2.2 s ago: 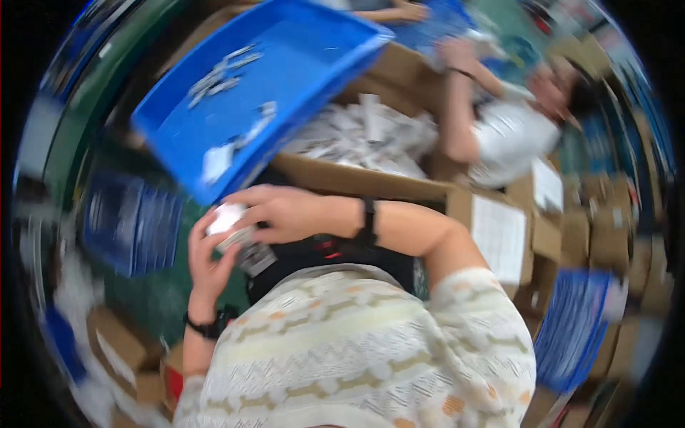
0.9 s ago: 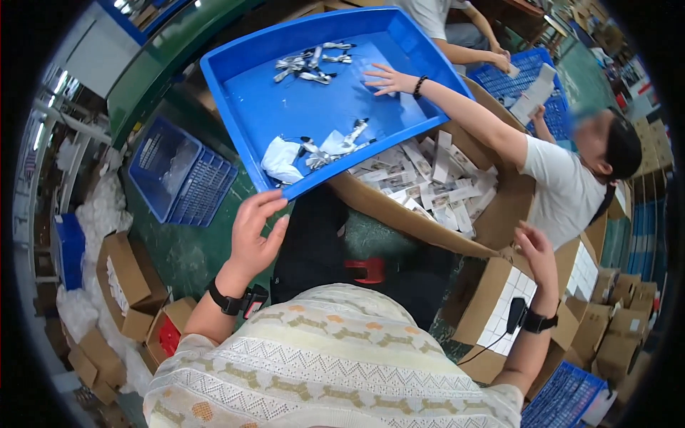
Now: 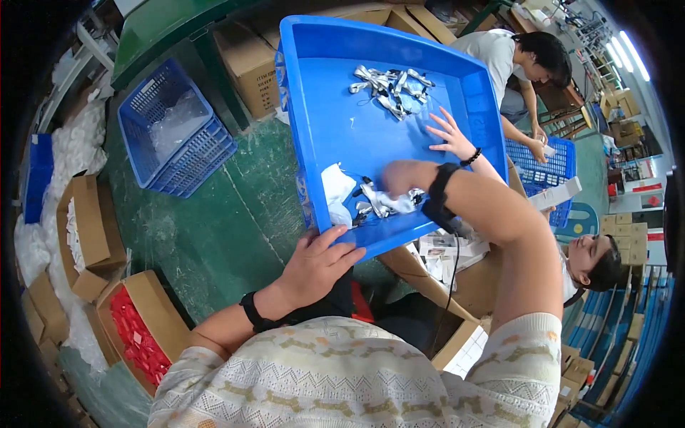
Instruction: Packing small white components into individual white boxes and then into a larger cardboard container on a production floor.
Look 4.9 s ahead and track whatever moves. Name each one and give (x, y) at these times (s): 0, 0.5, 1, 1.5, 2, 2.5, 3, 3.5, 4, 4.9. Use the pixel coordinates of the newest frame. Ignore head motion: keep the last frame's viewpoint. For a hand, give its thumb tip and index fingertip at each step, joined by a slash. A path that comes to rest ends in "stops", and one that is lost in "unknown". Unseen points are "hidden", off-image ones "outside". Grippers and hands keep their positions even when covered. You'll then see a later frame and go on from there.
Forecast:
small white product box: hidden hidden hidden hidden hidden (471, 250) (466, 239) (510, 306) (409, 354) (344, 296)
shallow blue plastic tray: (387, 131) (387, 134) (385, 132) (380, 147) (388, 145) (393, 141) (394, 127) stops
small white plastic packet: (336, 188) (333, 192) (404, 176) stops
left hand: (343, 265)/(360, 253) (338, 256)/(356, 242) (339, 259)/(356, 245) (331, 255)/(354, 240) (312, 255)/(333, 237) (316, 270)/(333, 243) (329, 260)/(343, 225) (347, 278)/(365, 248) (390, 356)/(417, 315) (331, 320)/(325, 288)
right hand: (395, 192)/(395, 183) (359, 207)/(330, 181) (411, 161)/(410, 158) (479, 242)/(475, 228) (464, 236)/(464, 233) (417, 149)/(411, 147) (473, 246)/(474, 248) (509, 320)/(513, 320) (421, 371)/(434, 369) (387, 324)/(377, 307)

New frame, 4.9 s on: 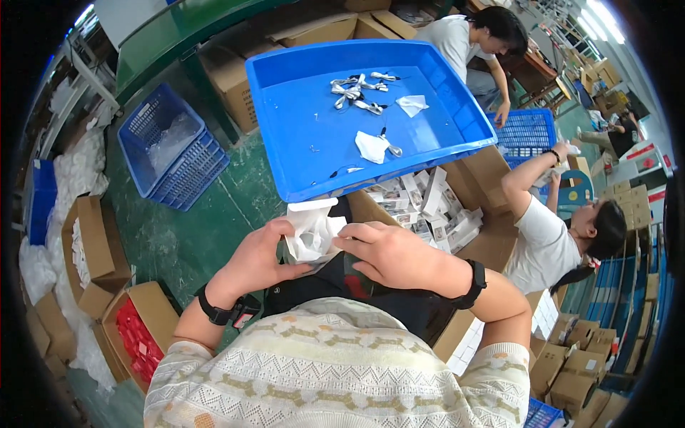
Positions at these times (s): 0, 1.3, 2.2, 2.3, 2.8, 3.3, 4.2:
small white product box: (312, 238) (292, 231) (304, 240) (306, 243) (324, 245) (329, 245) (329, 247)
small white plastic packet: (371, 147) (354, 117) (331, 241) (335, 264) (353, 277) (350, 261) (334, 247)
bundled white lanyard: hidden hidden (309, 250) (322, 276) (323, 276) (323, 276) hidden
left hand: (306, 269)/(295, 232) (286, 264)/(268, 231) (307, 268)/(287, 232) (310, 269)/(291, 232) (318, 271)/(304, 236) (327, 272)/(314, 238) (330, 269)/(320, 233)
right hand: (357, 263)/(344, 244) (354, 134)/(364, 126) (337, 251)/(329, 240) (337, 266)/(324, 258) (367, 271)/(353, 263) (348, 267)/(342, 254) (348, 255)/(349, 243)

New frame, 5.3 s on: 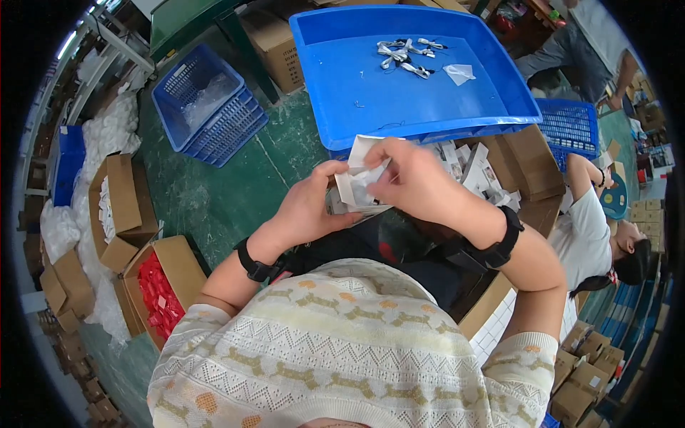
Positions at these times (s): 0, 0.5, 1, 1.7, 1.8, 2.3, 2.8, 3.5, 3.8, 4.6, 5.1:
small white product box: (361, 187) (349, 189) (351, 188) (349, 186) (350, 185) (341, 187) (375, 211) (503, 333) (503, 333) hidden hidden
left hand: (357, 219)/(349, 167) (340, 206)/(320, 156) (343, 198)/(343, 168) (342, 194)/(340, 160) (341, 192)/(343, 160) (334, 197)/(341, 176) (376, 213)/(396, 197) (421, 209)/(450, 179) (369, 201)/(385, 172) (307, 201)/(310, 189) (321, 200)/(323, 189)
right hand: (374, 185)/(371, 178) (407, 164)/(400, 151) (371, 175)/(365, 146) (371, 173)/(364, 163) (369, 172)/(361, 162) (365, 199)/(353, 178) (401, 236)/(407, 192) (500, 361)/(495, 357) (539, 323)/(539, 318) (508, 190)/(509, 193) (504, 215)/(505, 218)

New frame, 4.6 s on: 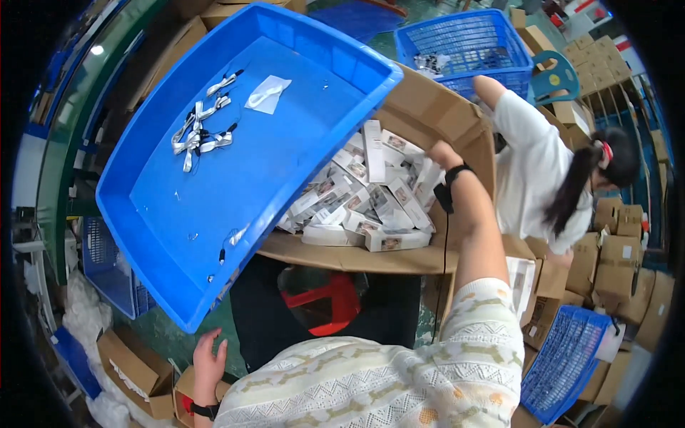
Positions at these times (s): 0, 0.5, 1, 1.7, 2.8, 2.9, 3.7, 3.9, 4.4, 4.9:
small white product box: (428, 180) (428, 177) (418, 166) (276, 387) (211, 366) (211, 367) (207, 363) (210, 362) (215, 356) (234, 353)
small white plastic packet: (268, 94) (268, 94) (268, 94) (268, 94) (268, 94) (268, 94) (288, 90) (290, 99) (164, 224) (209, 370)
bundled white lanyard: hidden hidden hidden hidden (256, 229) (261, 228) (290, 99) (299, 109) (181, 235) (227, 376)
left hand: (224, 344)/(219, 332) (231, 340)/(226, 328) (269, 347)/(269, 331) (294, 372)/(256, 378) (222, 385)/(207, 381) (221, 386)/(207, 381) (218, 382)/(202, 373) (222, 381)/(205, 374) (238, 373)/(198, 362) (255, 363)/(209, 346)
right hand: (425, 149)/(428, 150) (437, 175)/(441, 176) (447, 171)/(449, 179) (302, 411)/(279, 397) (256, 231)/(258, 219) (262, 233)/(267, 220) (291, 96)/(297, 90) (295, 104)/(295, 94) (188, 240)/(169, 206) (243, 370)/(220, 376)

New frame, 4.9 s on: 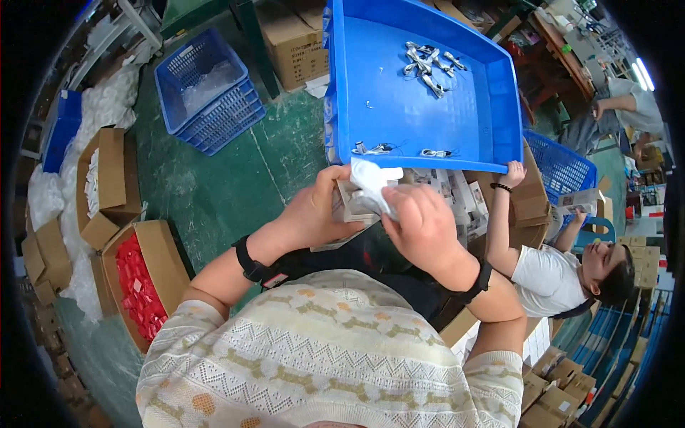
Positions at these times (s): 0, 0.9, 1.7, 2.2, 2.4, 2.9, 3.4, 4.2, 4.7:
small white product box: (356, 203) (409, 230) (406, 226) (373, 218) (367, 217) (362, 220) (360, 215) (478, 308) (470, 351)
small white plastic packet: (370, 183) hidden hidden (354, 201) hidden hidden hidden hidden hidden
left hand: (357, 229)/(343, 178) (361, 244)/(362, 192) (353, 240)/(349, 186) (352, 240)/(341, 170) (346, 233)/(350, 179) (348, 228)/(349, 195) (347, 227)/(345, 198) (387, 236)/(407, 214) (432, 240)/(452, 226)
right hand: (387, 212)/(387, 192) (368, 232)/(362, 215) (367, 220)/(367, 203) (402, 207)/(397, 196) (383, 198)/(379, 176) (369, 218)/(363, 193) (373, 215)/(364, 200) (401, 258)/(427, 217) (457, 369)/(454, 363)

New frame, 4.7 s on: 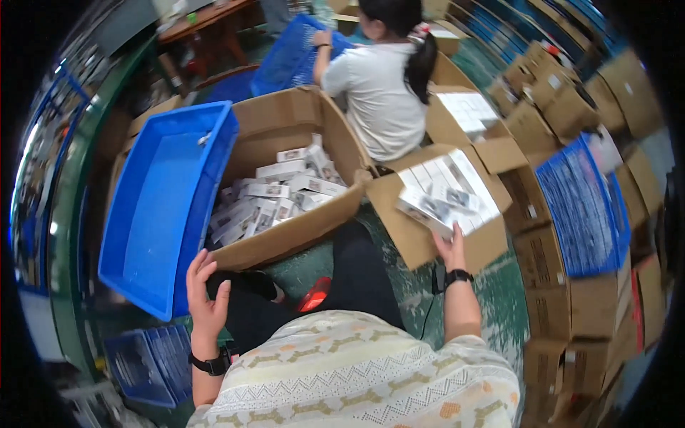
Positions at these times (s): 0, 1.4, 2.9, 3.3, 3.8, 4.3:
shallow blue plastic tray: (166, 203) (174, 175) (176, 177) (176, 177) (177, 179) (178, 185)
left hand: (221, 283)/(210, 264) (172, 235)/(170, 234) (180, 214)/(176, 218) (182, 215)/(178, 218) (183, 215)/(179, 218) (188, 219)/(184, 222)
right hand: (453, 223)/(448, 222) (376, 204)/(372, 198) (380, 212)/(375, 207) (378, 211)/(374, 206) (377, 228)/(375, 223) (394, 245)/(395, 235)

